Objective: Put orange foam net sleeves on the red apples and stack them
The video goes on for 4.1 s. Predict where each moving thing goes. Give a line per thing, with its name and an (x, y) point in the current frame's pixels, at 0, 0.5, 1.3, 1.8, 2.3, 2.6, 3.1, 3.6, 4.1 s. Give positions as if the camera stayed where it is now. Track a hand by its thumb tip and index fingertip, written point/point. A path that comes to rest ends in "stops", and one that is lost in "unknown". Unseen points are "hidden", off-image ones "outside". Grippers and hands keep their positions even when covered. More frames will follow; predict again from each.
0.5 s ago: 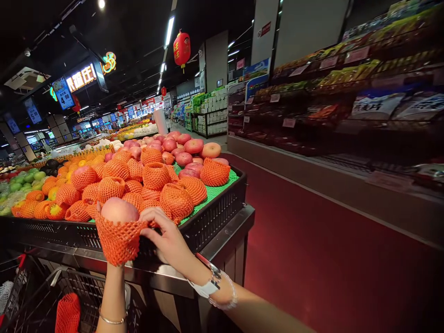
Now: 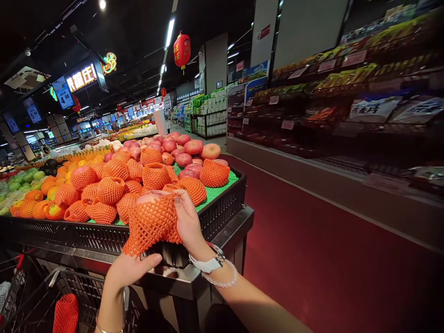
orange foam net sleeve: (151, 225) (144, 224) (184, 200) (132, 230) (118, 222) (139, 203) (133, 184) (140, 186) (139, 189)
red apple: (151, 211) (149, 219) (185, 198) (133, 221) (120, 221) (141, 202) (133, 184) (140, 186) (139, 189)
right hand: (173, 191)/(170, 197) (168, 202)/(166, 204) (205, 199)/(185, 185) (144, 242)/(150, 198) (121, 271)/(135, 205) (131, 226)/(152, 178) (133, 200)/(130, 172) (136, 199)/(131, 181) (139, 194)/(136, 176)

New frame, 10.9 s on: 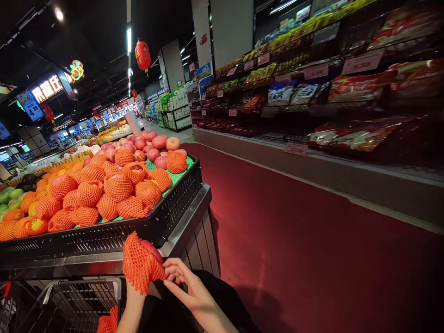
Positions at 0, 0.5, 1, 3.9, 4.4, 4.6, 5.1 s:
orange foam net sleeve: (139, 264) (146, 266) (166, 271) hidden hidden hidden hidden
right hand: (163, 276)/(161, 266) (164, 274)/(165, 276) (183, 254)/(179, 255) (151, 162)/(153, 156) (148, 162)/(152, 157) (150, 155)/(149, 152) (131, 188)/(123, 188)

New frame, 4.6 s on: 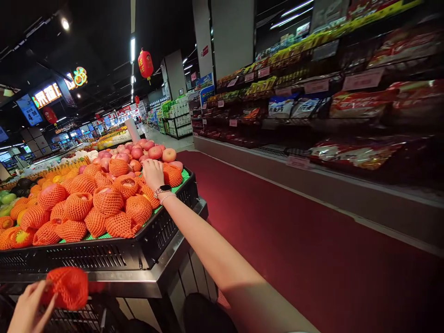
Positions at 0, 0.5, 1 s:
orange foam net sleeve: hidden (82, 220) (93, 234)
right hand: (143, 167)/(143, 163) (116, 206)/(107, 206) (106, 220)/(104, 216)

